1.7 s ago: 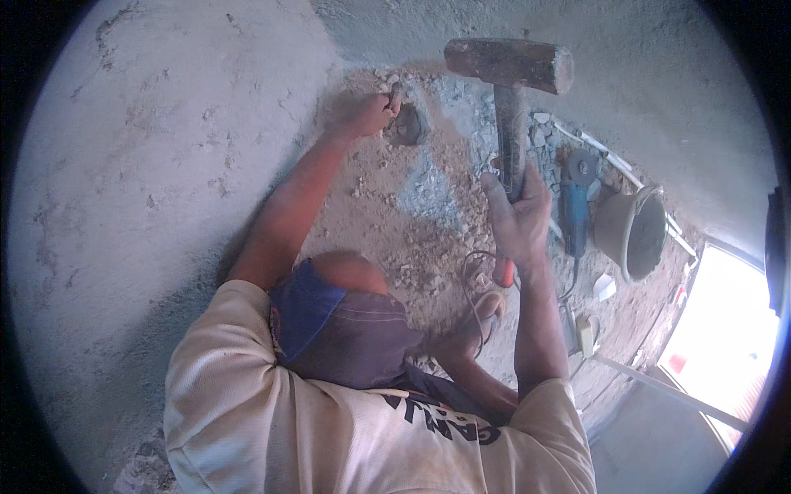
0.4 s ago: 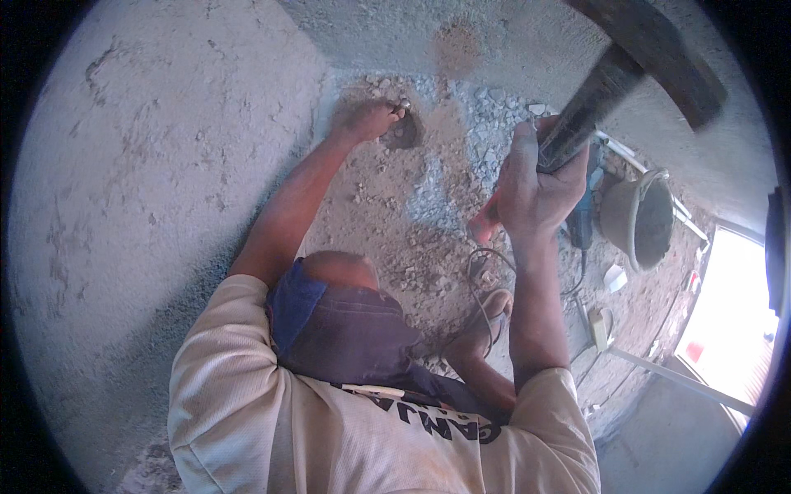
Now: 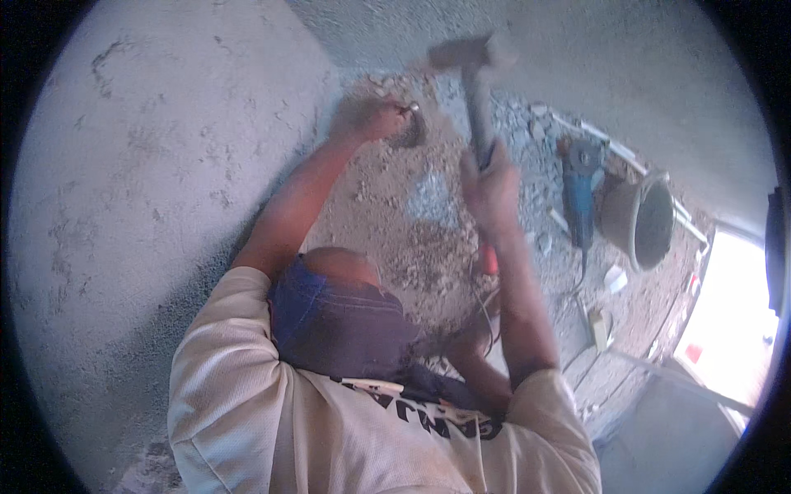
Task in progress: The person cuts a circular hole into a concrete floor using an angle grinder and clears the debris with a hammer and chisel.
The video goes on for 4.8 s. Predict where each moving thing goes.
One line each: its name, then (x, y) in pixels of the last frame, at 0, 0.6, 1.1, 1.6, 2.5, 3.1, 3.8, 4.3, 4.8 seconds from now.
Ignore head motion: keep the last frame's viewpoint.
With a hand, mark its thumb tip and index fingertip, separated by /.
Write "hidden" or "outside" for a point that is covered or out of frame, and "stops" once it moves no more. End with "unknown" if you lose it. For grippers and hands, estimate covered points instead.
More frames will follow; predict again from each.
club hammer with red handle: (478, 105) (492, 102) (444, 128) (539, 115) (490, 91) (466, 105) (510, 147) (493, 142) (493, 142)
steel chisel: (405, 110) (409, 107) (401, 103) (403, 105) (396, 104) (401, 103) (359, 113) (348, 117) (347, 117)
left hand: (407, 119)/(405, 113) (406, 112)/(402, 112) (407, 107)/(407, 104) (402, 109)/(401, 110) (399, 113)/(396, 104) (401, 102)/(395, 100) (365, 125)/(356, 123) (354, 134)/(343, 122) (354, 134)/(343, 123)
right hand: (468, 157)/(482, 151) (470, 153)/(485, 149) (450, 171)/(464, 161) (482, 134)/(495, 130) (475, 141)/(491, 136) (457, 152)/(470, 145) (509, 167)/(519, 150) (398, 137)/(398, 124) (399, 144)/(401, 138)

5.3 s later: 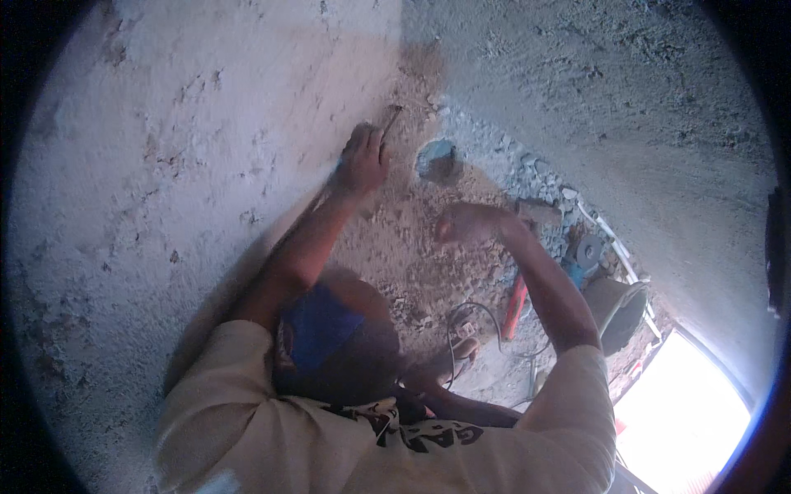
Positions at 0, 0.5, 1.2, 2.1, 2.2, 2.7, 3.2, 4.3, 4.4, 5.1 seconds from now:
club hammer with red handle: (534, 225) (534, 225) (534, 225) (534, 225) (534, 225) (534, 225) (536, 258) (547, 276) (548, 279) (541, 254)
steel chisel: (387, 126) (386, 126) (391, 125) (391, 126) (386, 125) (394, 125) (405, 102) (454, 131) (451, 130) (453, 144)
left hand: (387, 147)/(379, 130) (384, 148)/(377, 133) (387, 143)/(381, 128) (389, 144)/(382, 130) (383, 146)/(377, 133) (393, 145)/(387, 130) (406, 121)/(400, 110) (458, 139)/(457, 131) (452, 140)/(451, 133) (457, 150)/(450, 142)
right hand: (447, 242)/(443, 238) (420, 165)/(424, 156) (450, 244)/(441, 238) (433, 168)/(432, 163) (428, 174)/(427, 171) (513, 250)/(513, 239) (516, 274)/(527, 266) (516, 272)/(517, 274) (514, 273)/(515, 274) (489, 251)/(504, 250)

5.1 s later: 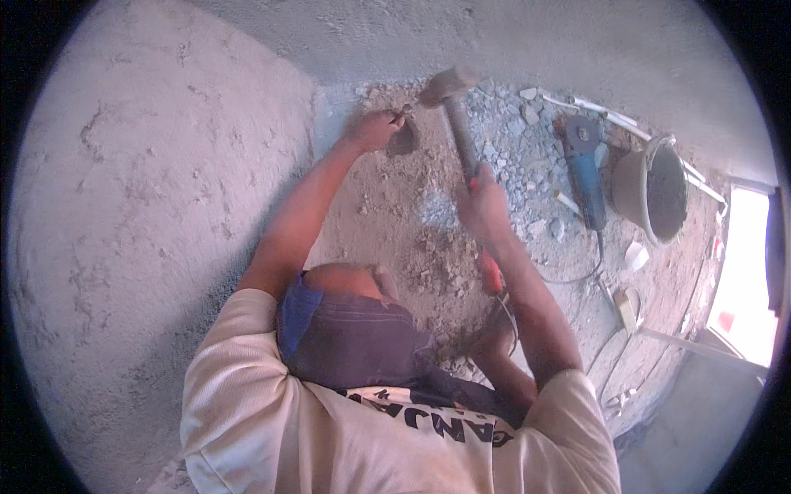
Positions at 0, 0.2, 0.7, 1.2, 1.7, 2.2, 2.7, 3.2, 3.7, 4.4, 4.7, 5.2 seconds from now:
club hammer with red handle: (461, 136) (520, 98) (438, 126) (468, 99) (528, 81) (523, 96) (510, 93) (467, 98) (428, 128) (439, 138) (542, 76) (503, 79)
right hand: (465, 179)/(480, 171) (499, 144)/(515, 144) (446, 183)/(459, 175) (451, 164)/(471, 156) (478, 137)/(499, 129) (491, 148)/(509, 141) (489, 141)/(508, 134) (470, 162)/(482, 155) (444, 179)/(459, 169) (449, 189)/(463, 177) (489, 128)/(510, 120) (488, 128)/(501, 123)

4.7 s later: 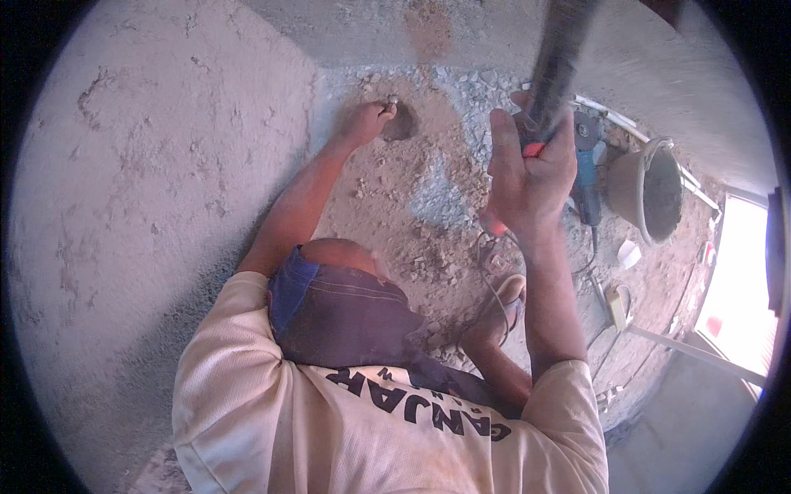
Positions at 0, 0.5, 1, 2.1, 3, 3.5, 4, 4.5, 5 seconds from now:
club hammer with red handle: (555, 72) (515, 72) (458, 84) (522, 65) (454, 95) (508, 118) (521, 158) stops
steel chisel: (387, 107) (389, 109) (387, 95) (384, 101) (386, 107) (359, 90) (387, 98) (420, 109) (410, 131)
left hand: (397, 110)/(387, 113) (396, 110)/(388, 113) (394, 108)/(383, 111) (392, 111)/(385, 109) (396, 115)/(386, 114) (377, 97)/(371, 99) (408, 123)/(397, 125) (372, 130)/(362, 118) (359, 138)/(345, 126)
right hand: (498, 119)/(518, 113) (495, 119)/(508, 116) (458, 150)/(471, 132) (484, 127)/(500, 112) (439, 137)/(459, 128) (504, 156)/(512, 151) (461, 138)/(477, 109) (433, 109)/(434, 107) (419, 124)/(427, 125)

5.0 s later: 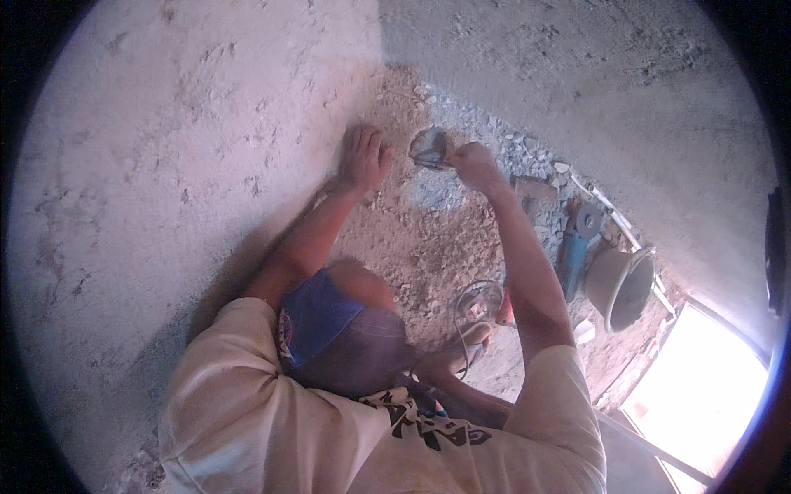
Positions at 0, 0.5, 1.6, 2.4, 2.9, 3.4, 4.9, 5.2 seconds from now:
steel chisel: (439, 161) hidden hidden (490, 254) stops
blue angle grinder: (576, 248) (576, 248) (576, 248) (572, 245) (577, 246) (590, 240) (440, 172) (445, 179)
left hand: (391, 149)/(382, 132) (389, 151)/(378, 133) (392, 150)/(383, 133) (416, 147)/(414, 132) (428, 168)/(427, 165) (442, 216)/(437, 214) (434, 238)/(432, 232) (446, 213)/(451, 224)
right hand: (454, 160)/(458, 162) (482, 182)/(482, 177) (426, 163)/(426, 161) (564, 254)/(568, 248) (568, 255)/(580, 251) (584, 250)/(582, 247) (427, 171)/(427, 179) (436, 172)/(431, 180)

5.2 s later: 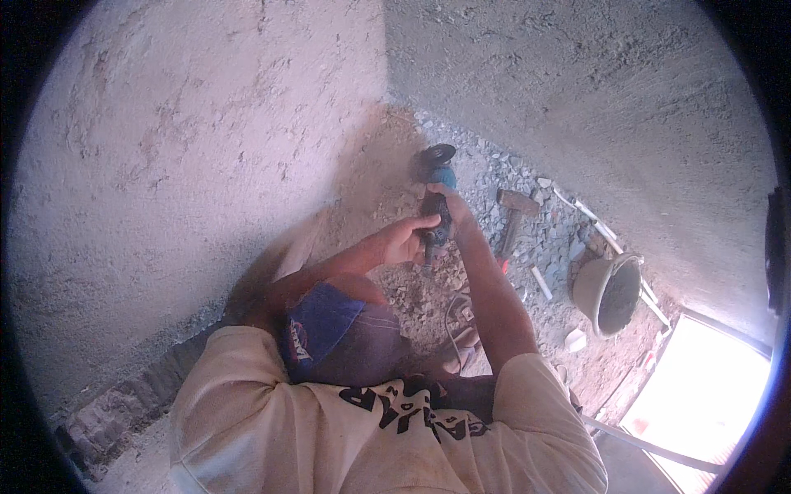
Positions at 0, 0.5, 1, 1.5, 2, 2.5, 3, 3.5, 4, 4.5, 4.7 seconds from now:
blue angle grinder: (439, 191) (435, 180) (427, 181) (430, 190) (433, 185) (432, 186) (430, 177) (421, 183) (420, 180) stops
left hand: (438, 218)/(444, 229) (458, 225)/(453, 225) (437, 207)/(443, 213) (432, 206)/(449, 208) (439, 187)/(453, 194) (432, 179)/(447, 189) (425, 165)/(438, 174) (422, 162)/(432, 176) (427, 167)/(433, 182) (422, 169)/(427, 183) (416, 171)/(423, 186)
right hand: (431, 186)/(427, 194) (428, 193)/(427, 198) (425, 186)/(419, 193) (427, 187)/(426, 197) (432, 180)/(430, 189) (424, 175)/(427, 182) (424, 158)/(420, 161) (410, 173)/(411, 176) (411, 164)/(404, 169) (402, 165)/(400, 169) (401, 166)/(401, 170)

